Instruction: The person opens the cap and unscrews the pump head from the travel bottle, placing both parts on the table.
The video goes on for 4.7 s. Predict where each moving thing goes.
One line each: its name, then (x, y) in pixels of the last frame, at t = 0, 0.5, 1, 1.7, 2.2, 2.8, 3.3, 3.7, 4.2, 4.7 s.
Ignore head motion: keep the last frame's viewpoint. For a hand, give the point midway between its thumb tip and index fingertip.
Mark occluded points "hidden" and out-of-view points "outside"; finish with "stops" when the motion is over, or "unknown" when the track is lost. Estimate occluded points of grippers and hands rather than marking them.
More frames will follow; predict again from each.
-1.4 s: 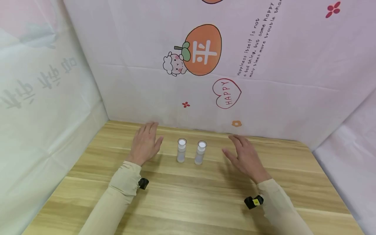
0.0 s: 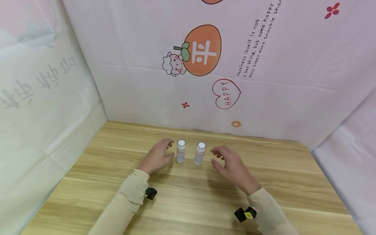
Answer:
clear travel bottle body: (180, 157) (180, 157) (181, 155) (182, 157) (182, 156) (184, 156) (187, 158) (189, 160) stops
clear plastic cap: (182, 144) (182, 144) (181, 144) (186, 146) (192, 150) (199, 156) (203, 159) (205, 161) (208, 160) (209, 159)
white pump head: (182, 147) (182, 147) (182, 147) (185, 148) (190, 151) (195, 156) (199, 158) (202, 160) (204, 159) (205, 159)
left hand: (178, 148) (183, 151) (187, 151) (189, 152) (192, 155) (193, 158) (196, 160) (197, 161) stops
right hand: (215, 157) (211, 160) (206, 162) (204, 163) (205, 160) (204, 159) (203, 162) (203, 162) (206, 161) (208, 160)

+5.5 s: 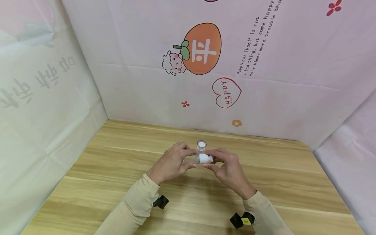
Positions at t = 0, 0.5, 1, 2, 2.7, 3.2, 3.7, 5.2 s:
clear plastic cap: (209, 159) (210, 160) (212, 157) (223, 156) (242, 154) (254, 156) (263, 159) (266, 163)
right hand: (207, 160) (207, 162) (209, 157) (217, 157) (235, 153) (249, 155) (259, 159) (265, 164)

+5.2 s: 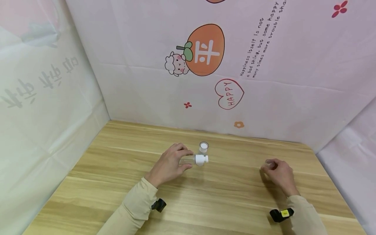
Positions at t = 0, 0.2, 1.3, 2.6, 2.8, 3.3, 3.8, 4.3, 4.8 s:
clear travel bottle body: (188, 160) (188, 160) (187, 160) (190, 161) (190, 161) (192, 162) (193, 163) stops
white pump head: (201, 159) (202, 159) (201, 159) (204, 160) (204, 160) (206, 162) (208, 163) (209, 163) (211, 164)
left hand: (196, 162) (196, 162) (196, 161) (198, 162) (199, 163) (201, 164) stops
right hand: (268, 166) (268, 166) (270, 160) (239, 159) (234, 161) (223, 164) (216, 164) (210, 163) (211, 163)

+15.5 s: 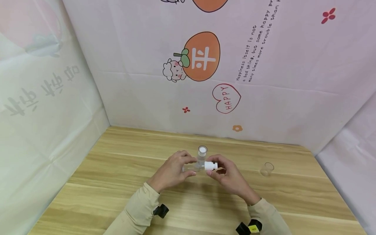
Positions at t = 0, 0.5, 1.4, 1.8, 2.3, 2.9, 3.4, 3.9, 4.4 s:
clear travel bottle body: (192, 167) (189, 165) (187, 164) (186, 164) (186, 163) (183, 162) (170, 155) (155, 151) (145, 151)
white pump head: (211, 166) (216, 164) (219, 166) stops
left hand: (201, 168) (197, 166) (194, 165) (194, 165) (193, 165) (190, 163) (177, 155) (162, 150) (150, 149)
right hand: (210, 167) (216, 165) (221, 168) (221, 168) (221, 167) (221, 167) (222, 165) (218, 165) (216, 165)

